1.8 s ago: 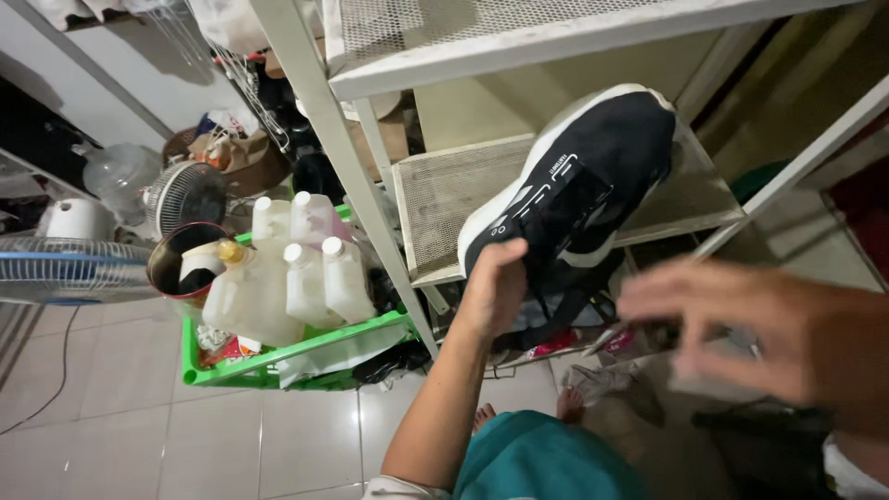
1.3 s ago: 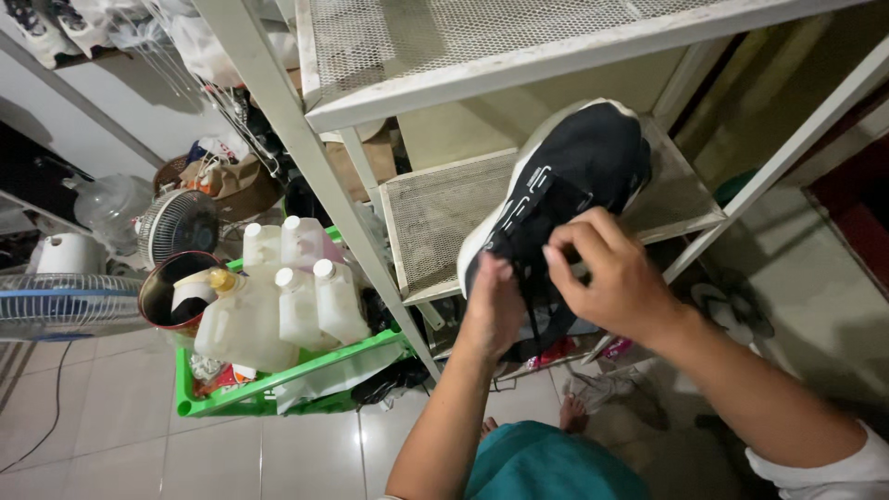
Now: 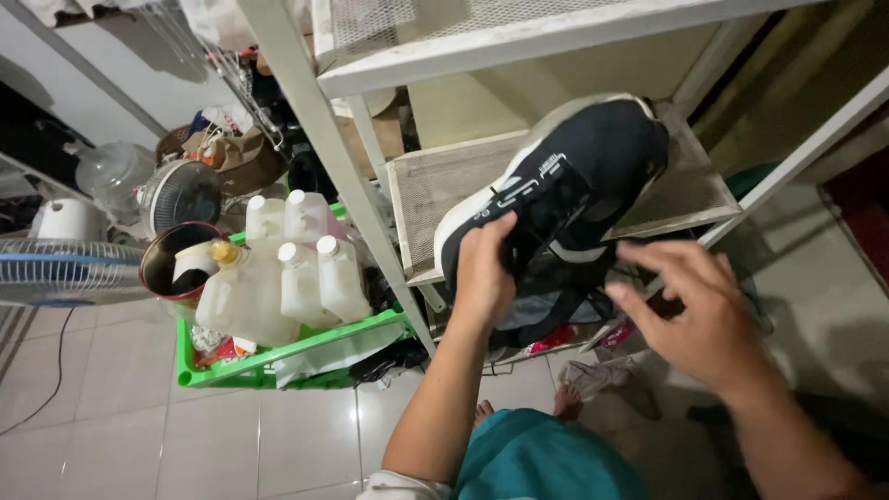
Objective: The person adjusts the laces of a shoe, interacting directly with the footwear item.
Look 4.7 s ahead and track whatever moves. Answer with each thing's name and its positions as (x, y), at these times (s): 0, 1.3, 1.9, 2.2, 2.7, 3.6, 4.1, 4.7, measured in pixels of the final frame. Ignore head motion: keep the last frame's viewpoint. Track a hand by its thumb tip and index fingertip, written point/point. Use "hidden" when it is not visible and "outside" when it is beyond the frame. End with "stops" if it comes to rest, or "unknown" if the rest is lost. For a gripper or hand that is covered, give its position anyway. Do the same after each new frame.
black sneaker with white sole: (549, 190) (549, 191) (548, 205) (540, 183) (550, 180) (567, 204) (537, 205) (519, 194)
left hand: (513, 224)/(528, 230) (510, 224)/(526, 239) (508, 225)/(508, 269) (503, 212)/(509, 218) (467, 231)/(530, 209) (423, 226)/(525, 233) (398, 230)/(530, 216) (503, 229)/(509, 216)
right hand: (616, 306)/(621, 263) (548, 249)/(545, 222) (536, 270)/(530, 271) (557, 289)/(546, 286) (546, 242)/(549, 221) (572, 276)/(579, 262) (740, 287)/(727, 317) (656, 310)/(656, 329)

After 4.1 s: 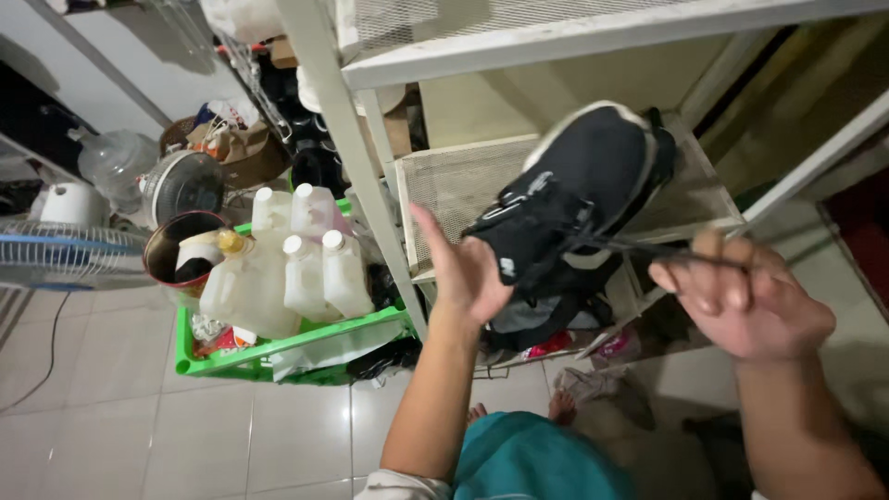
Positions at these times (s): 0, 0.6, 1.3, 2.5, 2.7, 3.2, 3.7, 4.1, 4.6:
black sneaker with white sole: (556, 199) (534, 188) (565, 200) (571, 199) (571, 198) (577, 216) (568, 214) (561, 223) (567, 230)
left hand: (414, 218)/(546, 210) (518, 222)/(523, 210) (542, 247)/(558, 252) (541, 202)/(553, 212) (544, 205)/(557, 213) (537, 229)/(548, 245) (546, 229)/(555, 241) (545, 235)/(550, 262) (552, 245)/(548, 265)
right hand: (758, 286)/(743, 316) (665, 309)/(663, 329) (566, 220)/(550, 194) (577, 252)/(581, 236) (596, 261)/(587, 250) (579, 284)/(566, 283) (586, 269)/(581, 253) (562, 232)/(547, 214) (572, 228)/(555, 216)

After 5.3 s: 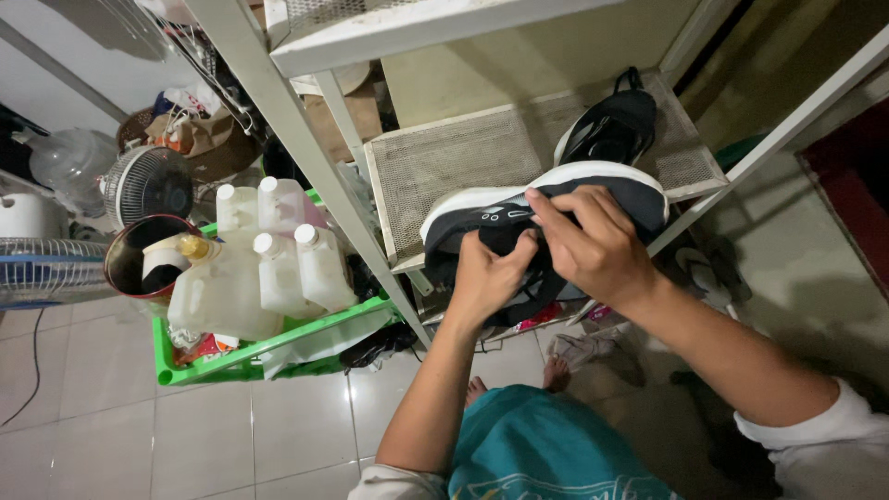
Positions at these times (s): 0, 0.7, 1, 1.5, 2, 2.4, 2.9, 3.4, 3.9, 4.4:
black sneaker with white sole: (539, 219) (542, 189) (530, 181) (468, 150) (492, 172) (507, 177) (549, 185) (524, 170) (515, 172) (553, 173)
left hand: (530, 242)/(524, 266) (484, 203)/(542, 200) (447, 204)/(497, 189) (474, 227)/(434, 257) (523, 243)/(515, 215) (498, 236)/(494, 196) (554, 249)/(550, 204) (532, 223)/(528, 191) (531, 230)/(518, 202) (542, 251)/(492, 260)
right hand: (544, 218)/(532, 204) (544, 252)/(554, 232) (567, 258)/(562, 248) (610, 339)/(592, 329) (524, 234)/(533, 215) (521, 257)/(520, 257) (618, 274)/(647, 293) (766, 301)/(684, 240) (694, 286)/(734, 303) (553, 290)/(543, 231)

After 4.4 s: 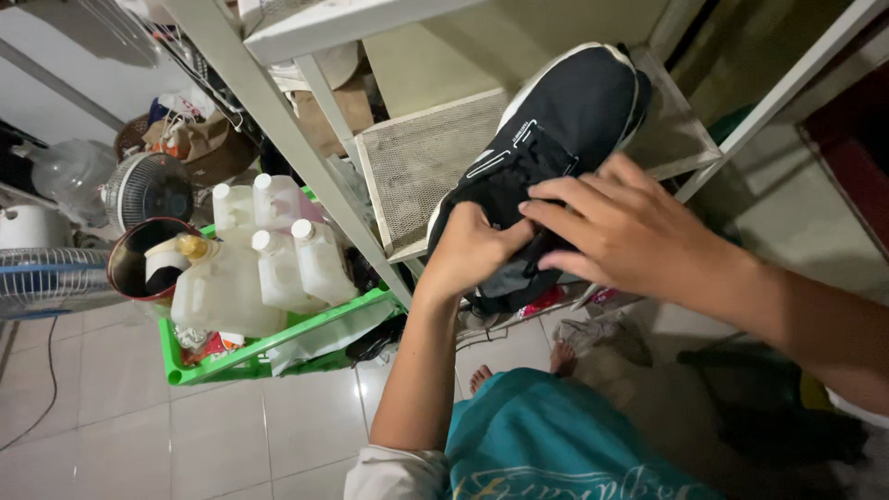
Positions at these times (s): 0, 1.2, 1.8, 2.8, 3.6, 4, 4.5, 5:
black sneaker with white sole: (539, 153) (517, 175) (509, 197) (507, 208) (509, 211) (503, 210) (498, 203) (466, 141)
left hand: (532, 232)/(482, 244) (522, 235)/(512, 212) (512, 242)/(504, 233) (516, 253)/(507, 244) (529, 256)/(524, 235) (536, 264)/(523, 234) (523, 261)/(520, 239) (452, 204)/(467, 167)
right hand: (545, 270)/(530, 211) (538, 214)/(544, 222) (534, 263)/(516, 240) (534, 277)/(538, 256) (543, 256)/(535, 254) (546, 256)/(538, 254) (547, 196)/(541, 194) (485, 200)/(489, 160)

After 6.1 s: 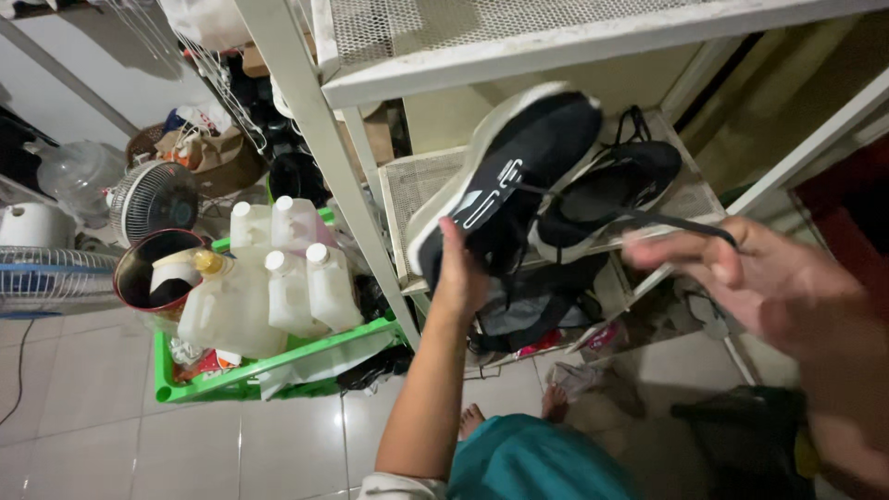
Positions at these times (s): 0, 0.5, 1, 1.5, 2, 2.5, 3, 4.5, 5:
black sneaker with white sole: (503, 183) (533, 209) (567, 215) (569, 236) (569, 243) (568, 245) (549, 240) (560, 252) (550, 254)
left hand: (445, 228)/(493, 201) (524, 271)/(483, 283) (582, 267)/(567, 230) (582, 281)/(576, 252) (575, 298)/(577, 273) (582, 301)/(578, 276) (557, 281)/(554, 261) (568, 274)/(569, 280) (558, 277)/(561, 278)
right hand: (749, 323)/(730, 303) (873, 290)/(813, 283) (631, 294)/(598, 273) (609, 280)/(607, 271) (619, 284)/(608, 296) (605, 300)/(597, 295) (578, 268)/(590, 278) (593, 306)/(585, 290) (584, 308)/(572, 291)

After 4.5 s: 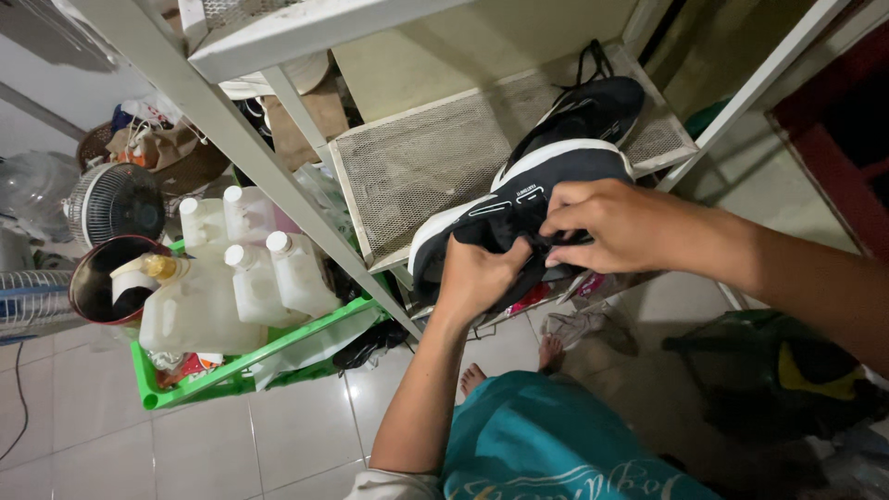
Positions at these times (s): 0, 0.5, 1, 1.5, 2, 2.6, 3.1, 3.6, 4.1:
black sneaker with white sole: (517, 211) (508, 214) (510, 212) (501, 196) (514, 185) (503, 186) (437, 180) (456, 151) (483, 160)
left hand: (525, 234)/(527, 241) (518, 238)/(521, 239) (538, 254)/(528, 241) (516, 246)/(479, 271) (420, 234)/(488, 189) (429, 249)/(504, 219) (435, 231)/(449, 268) (361, 201)/(484, 186) (371, 240)/(461, 169)
right hand: (558, 263)/(547, 248) (549, 266)/(535, 250) (544, 224)/(533, 224) (560, 186)/(555, 174) (515, 254)/(523, 213) (505, 228)/(513, 213) (547, 299)/(516, 301) (810, 343)/(802, 339) (496, 212)/(512, 188)

